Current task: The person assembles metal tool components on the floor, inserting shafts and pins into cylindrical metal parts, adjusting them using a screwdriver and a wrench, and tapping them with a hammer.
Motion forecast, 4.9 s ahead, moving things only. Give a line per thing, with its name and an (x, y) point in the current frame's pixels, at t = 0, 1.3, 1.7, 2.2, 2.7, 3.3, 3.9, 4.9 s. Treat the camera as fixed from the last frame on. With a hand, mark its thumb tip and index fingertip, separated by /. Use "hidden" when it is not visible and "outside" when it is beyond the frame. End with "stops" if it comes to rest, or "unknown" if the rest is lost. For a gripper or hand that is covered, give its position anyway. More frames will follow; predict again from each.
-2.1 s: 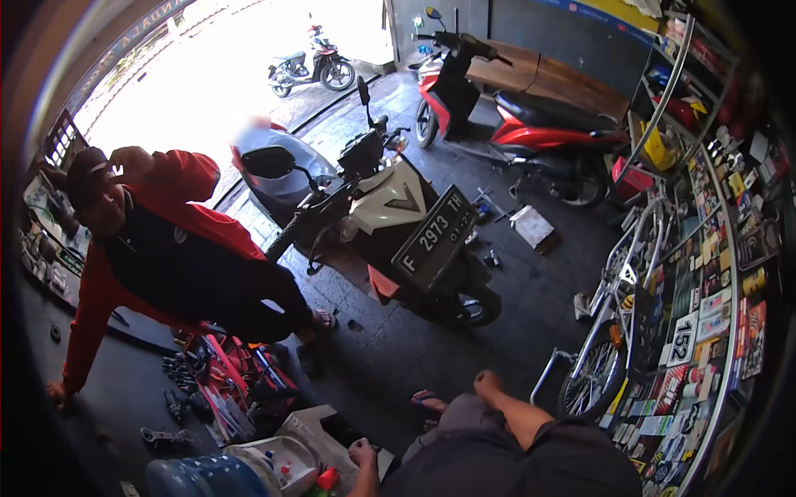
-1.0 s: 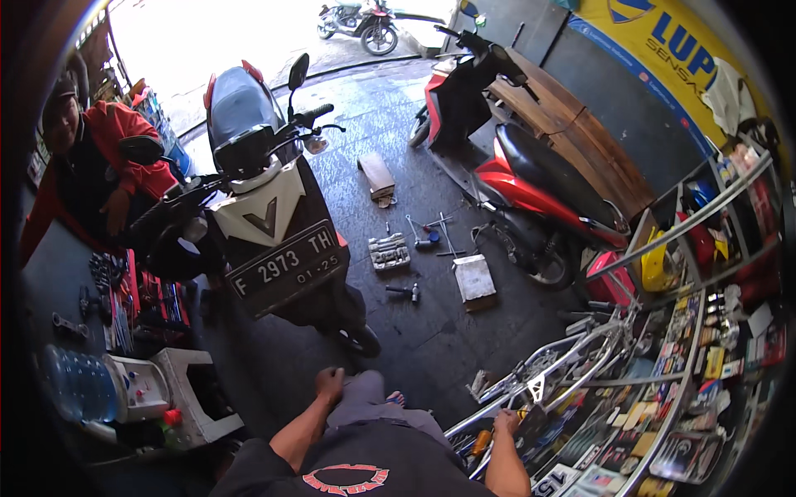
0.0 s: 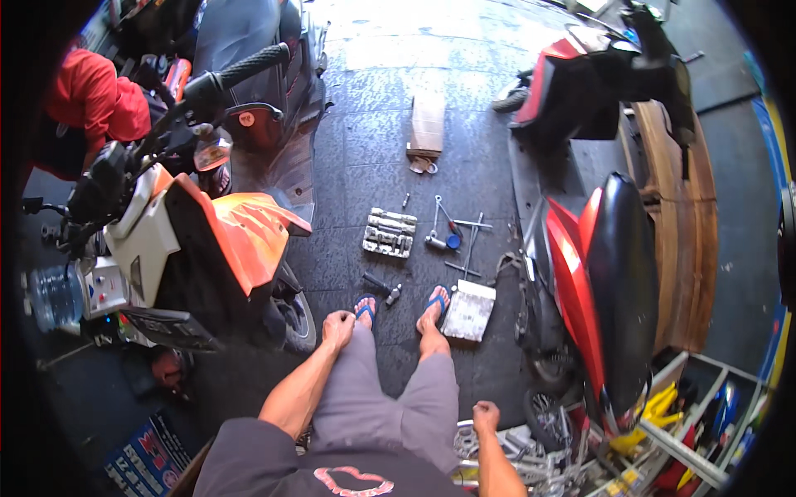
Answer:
silver combination wrench: (437, 215) (437, 215) (437, 215) (437, 215) (437, 215) (437, 215) (437, 215) (447, 240)
short steel shaft: (405, 200) (405, 200) (405, 194) (427, 246) (428, 253) stops
small metal pin: hidden hidden hidden hidden hidden (438, 259) (449, 256) (453, 252)
left hand: (355, 311)/(355, 313) (329, 280)/(328, 279) (343, 269)/(343, 264) (389, 256)/(386, 253) (380, 234)/(376, 228) (430, 259)/(427, 250) (429, 259)/(428, 250) (419, 258)/(419, 258)
right hand: (474, 401)/(478, 399) (411, 206)/(417, 208) (402, 195)/(409, 188) (427, 249)/(430, 244) (426, 258)/(430, 252) (435, 260)/(438, 252) (447, 256)/(449, 250) (442, 245)/(437, 248)

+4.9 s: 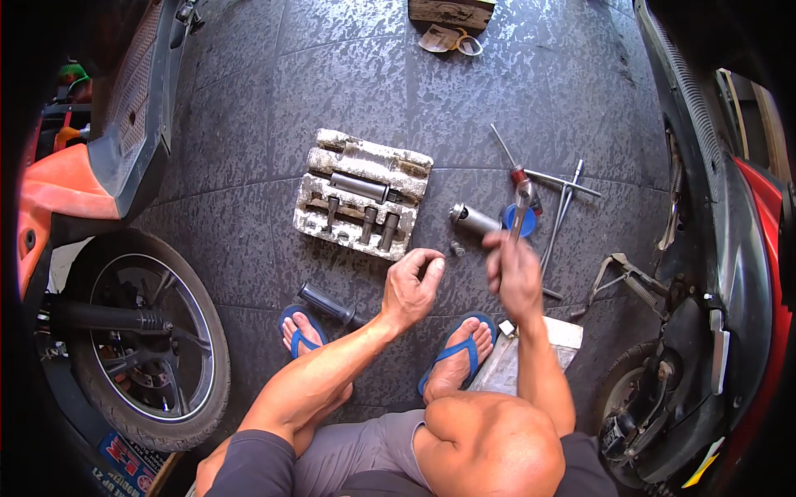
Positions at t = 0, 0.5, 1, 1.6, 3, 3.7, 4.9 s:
ball-peen hammer with black handle: (331, 307) (331, 307) (331, 307) (331, 307) (565, 319) (550, 313) (518, 309)
silver combination wrench: (519, 221) (459, 284) (457, 281) (455, 270) (458, 262) stops
left hand: (443, 260)/(443, 256) (464, 269)/(464, 281) (461, 266)/(459, 280) (459, 268)/(458, 278) (456, 268)/(456, 284) stops
right hand: (506, 234)/(489, 237) (463, 282)/(440, 290) (458, 282)/(438, 278) (461, 287)/(442, 286) (548, 335)/(570, 312) (527, 340)/(537, 320) (502, 333)/(507, 318)

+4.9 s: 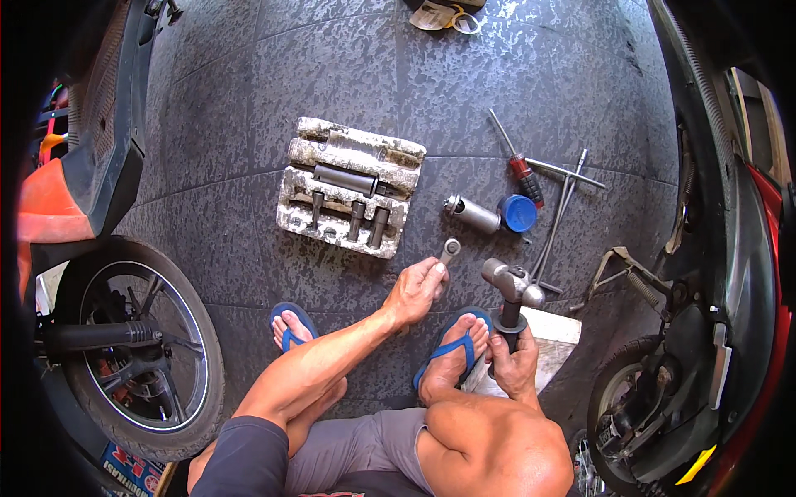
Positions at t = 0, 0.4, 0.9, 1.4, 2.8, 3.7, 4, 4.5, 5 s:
ball-peen hammer with black handle: (510, 308) (504, 306) (485, 303) (478, 285) stops
silver combination wrench: (446, 257) (451, 262) (408, 284) (383, 327) (383, 327) (383, 327) (383, 327) (383, 327) hidden
short steel shaft: (451, 245) (451, 245) (451, 245) (451, 245) (451, 245) (461, 278) (449, 295) (442, 301) (450, 307)
dark cylindrical metal sleeve: (356, 220) (356, 220) (356, 220) (356, 220) (349, 206) (386, 260) (406, 280) (413, 290) (423, 298)
left hand: (443, 264)/(444, 281) (446, 267)/(446, 284) (402, 288)/(402, 290) (432, 261)/(427, 232) (359, 212)/(345, 204) (387, 263)/(388, 245) (394, 284)/(403, 262) (400, 294)/(408, 274) (405, 302)/(414, 281)
right hand: (493, 331)/(498, 315) (490, 328)/(493, 319) (492, 325)/(503, 297) (540, 245)/(550, 252) (479, 237)/(481, 228) (458, 267)/(455, 254) (443, 301)/(442, 278) (441, 308)/(441, 288) (447, 314)/(448, 293)

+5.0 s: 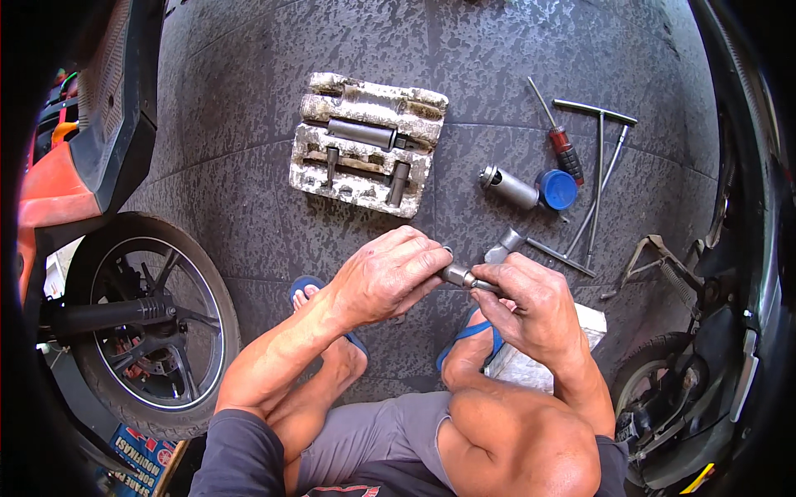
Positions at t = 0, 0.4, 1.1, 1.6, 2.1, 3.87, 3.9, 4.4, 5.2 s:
ball-peen hammer with black handle: (505, 246) (505, 246) (505, 246) (505, 246) (505, 246) (535, 280) (532, 279) (520, 239) (520, 239)
short steel shaft: (485, 286) (499, 286) (501, 235) (500, 237) (503, 241) (498, 238) (498, 237) (521, 256) (470, 248)
dark cylindrical metal sleeve: (455, 275) (469, 274) (492, 227) (491, 229) (491, 230) hidden hidden (498, 212) (498, 212)
left hand: (435, 278)/(447, 255) (449, 278)/(463, 255) (493, 239)/(499, 206) (486, 231)/(496, 211) (489, 234)/(494, 212) (482, 235)/(489, 214) (484, 235)/(490, 215) (506, 256)/(507, 237) (467, 213)/(488, 219)
right hand: (481, 294)/(484, 270) (491, 293)/(494, 271) (499, 241)/(506, 206) (498, 246)/(506, 209) (495, 247)/(503, 220) (526, 302)/(540, 296) (526, 300)/(540, 294) (529, 258)/(538, 231) (519, 246)/(527, 227)

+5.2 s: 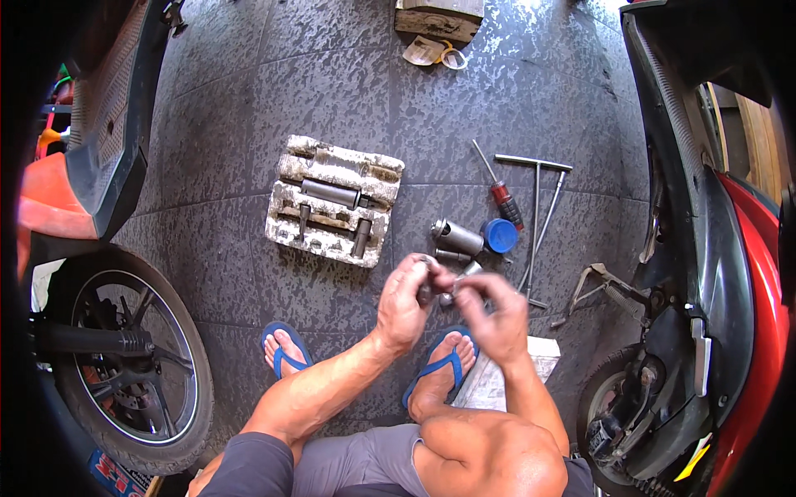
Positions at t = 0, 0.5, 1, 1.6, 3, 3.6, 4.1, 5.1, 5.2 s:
screwdriver with red and black handle: (499, 190) (501, 192) (430, 288) (435, 300) (442, 310) (451, 307) (457, 300) (460, 321) (462, 316)
short steel shaft: (427, 290) (383, 243) (376, 232) (373, 223) (371, 228) (379, 227) (389, 226) (435, 295) (444, 296)
left hand: (424, 261)/(441, 265) (358, 211)/(387, 218) (339, 206)/(373, 205) (357, 214)/(393, 224) (349, 225)/(393, 226) (359, 219)/(400, 223) (375, 220)/(410, 222) (418, 278)/(436, 277) (425, 278)/(443, 277)
right hand: (469, 286)/(475, 269) (502, 211)/(513, 203) (438, 316)/(441, 285) (440, 321)/(434, 291) (475, 327)/(451, 282) (457, 329)/(456, 285) (454, 327)/(465, 287) (469, 328)/(469, 311) (471, 323)/(471, 310)

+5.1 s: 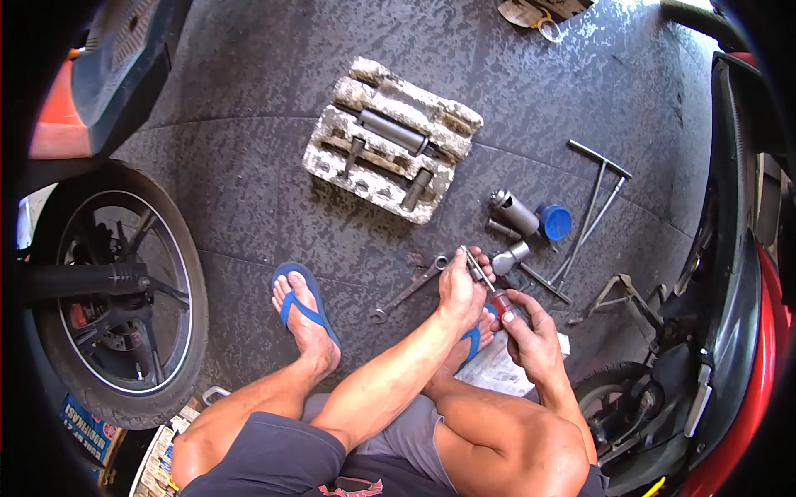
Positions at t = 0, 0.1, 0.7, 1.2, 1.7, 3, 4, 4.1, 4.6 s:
screwdriver with red and black handle: (499, 301) (502, 296) (510, 282) (506, 282) (505, 276) (519, 269) (517, 256) (523, 259) (522, 273)
short steel shaft: (473, 265) (480, 267) (486, 273) (488, 274) (490, 275) (485, 268) stops
right hand: (508, 311)/(508, 291) (512, 307)/(511, 291) (517, 292)/(521, 276) (518, 278)/(510, 278) (519, 305)/(515, 267) (532, 258)/(521, 270) (532, 263)/(531, 246) (542, 246)/(535, 263) (533, 257)/(530, 267)

